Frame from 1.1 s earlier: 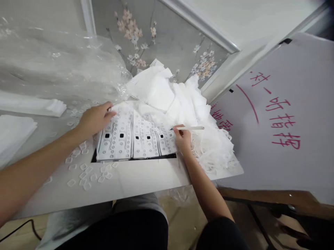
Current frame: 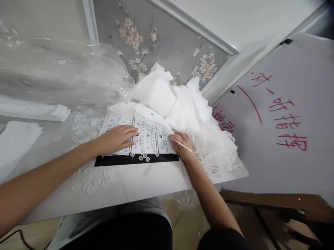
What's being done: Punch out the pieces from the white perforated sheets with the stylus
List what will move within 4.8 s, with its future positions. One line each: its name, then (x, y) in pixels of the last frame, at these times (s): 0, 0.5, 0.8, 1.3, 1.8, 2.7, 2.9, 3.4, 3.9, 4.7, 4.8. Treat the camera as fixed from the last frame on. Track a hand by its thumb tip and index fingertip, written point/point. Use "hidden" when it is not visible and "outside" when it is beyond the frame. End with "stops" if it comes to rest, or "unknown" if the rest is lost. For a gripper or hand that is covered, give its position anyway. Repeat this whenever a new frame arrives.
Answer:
white stylus: (182, 144) (190, 140) (194, 141) (204, 140) (192, 136) (192, 139) (145, 133) (126, 139) (124, 150) (134, 147) (141, 143)
left hand: (135, 143)/(139, 135) (139, 146)/(145, 136) (138, 147)/(144, 134) (166, 138)/(167, 135) (169, 137)/(170, 139) (126, 117)/(121, 122) (107, 126)/(106, 129) (98, 153)/(90, 155) (99, 154)/(90, 156) (99, 155)/(85, 159) (103, 154)/(89, 158)
right hand: (173, 140)/(169, 137) (179, 136)/(175, 134) (185, 136)/(181, 133) (190, 134)/(185, 133) (180, 137)/(177, 139) (175, 134)/(172, 132) (127, 137)/(126, 139) (106, 148)/(108, 150) (107, 154)/(105, 154) (116, 147)/(112, 146) (121, 148)/(119, 146)

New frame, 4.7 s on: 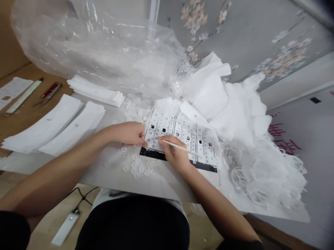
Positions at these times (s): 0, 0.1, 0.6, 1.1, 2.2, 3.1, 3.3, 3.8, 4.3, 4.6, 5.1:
white stylus: (181, 148) (189, 147) (189, 151) (190, 150) (198, 152) (208, 158) (203, 164) (195, 188) (223, 160) (224, 163) (220, 165)
left hand: (146, 146)/(135, 147) (149, 145)/(138, 146) (159, 145)/(152, 143) (160, 145)/(152, 143) (161, 149)/(153, 143) (165, 162)/(172, 154) (166, 162)/(173, 153) (167, 171)/(177, 156) (173, 174)/(181, 160) (182, 181)/(190, 162) (191, 175)/(190, 162)
right hand: (162, 143)/(158, 141) (168, 145)/(165, 142) (170, 151)/(167, 150) (170, 151)/(167, 150) (178, 148)/(174, 146) (187, 156)/(183, 156) (186, 160)/(182, 159) (185, 163)/(178, 160) (202, 156)/(198, 153) (202, 160)/(198, 159) (201, 162)/(197, 159)

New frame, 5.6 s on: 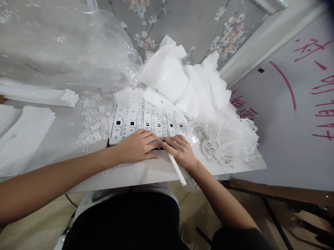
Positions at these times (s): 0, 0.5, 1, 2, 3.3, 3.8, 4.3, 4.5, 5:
white stylus: (174, 165) (199, 135) (201, 139) (213, 141) (221, 138) (199, 133) (218, 147) (203, 136) (186, 108)
white perforated sheet: (148, 118) (148, 118) (148, 118) (148, 118) (148, 118) (151, 123) (156, 136) (153, 138) (153, 138)
left hand: (158, 157)/(160, 144) (160, 158)/(166, 142) (167, 158)/(173, 142) (181, 159)/(183, 141) (170, 149)/(173, 140) unknown
right hand: (166, 147)/(159, 143) (182, 137)/(179, 137) (184, 141)/(181, 141) (197, 139)/(192, 139) (205, 133)/(200, 130) (191, 134)/(188, 135) (201, 149)/(199, 150) (188, 143)/(183, 141) (167, 98)/(163, 95)

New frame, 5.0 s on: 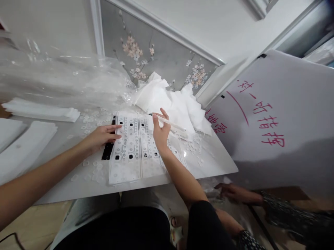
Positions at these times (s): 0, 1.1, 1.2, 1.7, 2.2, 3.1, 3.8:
white stylus: (168, 122) (125, 146) (119, 148) (154, 104) (201, 73) (141, 135) (136, 136)
bunch of white cut-out strips: hidden hidden hidden hidden hidden (91, 142) (101, 135)
left hand: (123, 136)/(123, 126) (116, 142)/(119, 126) (113, 143)/(120, 126) (115, 142)/(117, 122) (111, 142)/(117, 127) (103, 135)/(103, 139) (113, 136)/(115, 136)
right hand: (155, 116)/(152, 114) (119, 143)/(116, 141) (118, 142)/(116, 141) (149, 106)/(149, 108) (187, 63)/(182, 66) (129, 138)/(127, 140) (127, 137)/(124, 138)

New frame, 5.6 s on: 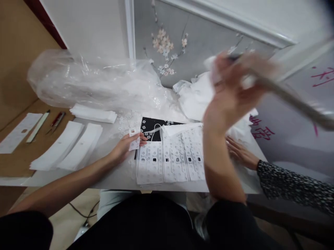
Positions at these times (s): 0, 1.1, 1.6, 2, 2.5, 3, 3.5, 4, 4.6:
white stylus: hidden (183, 136) (178, 146) (212, 113) (239, 114) (191, 156) (189, 137) (182, 152) (249, 98)
bunch of white cut-out strips: (134, 140) (151, 132) (152, 134) (154, 134) (156, 135) (167, 135) (161, 132) stops
left hand: (142, 133)/(144, 135) (161, 134)/(158, 134) (161, 136)/(162, 138) unknown

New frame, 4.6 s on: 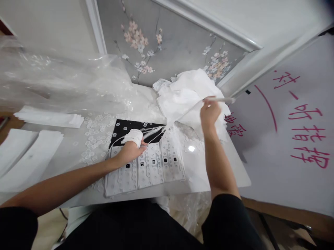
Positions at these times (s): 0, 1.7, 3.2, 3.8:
white stylus: (219, 100) (173, 139) hidden (185, 166)
bunch of white cut-out strips: (134, 138) (146, 137) (147, 141) (152, 142)
left hand: (147, 147)/(147, 143) (161, 146)/(157, 143) (158, 135)/(159, 141) (166, 139)/(164, 140)
right hand: (208, 102)/(204, 102) (165, 143)/(163, 141) unknown

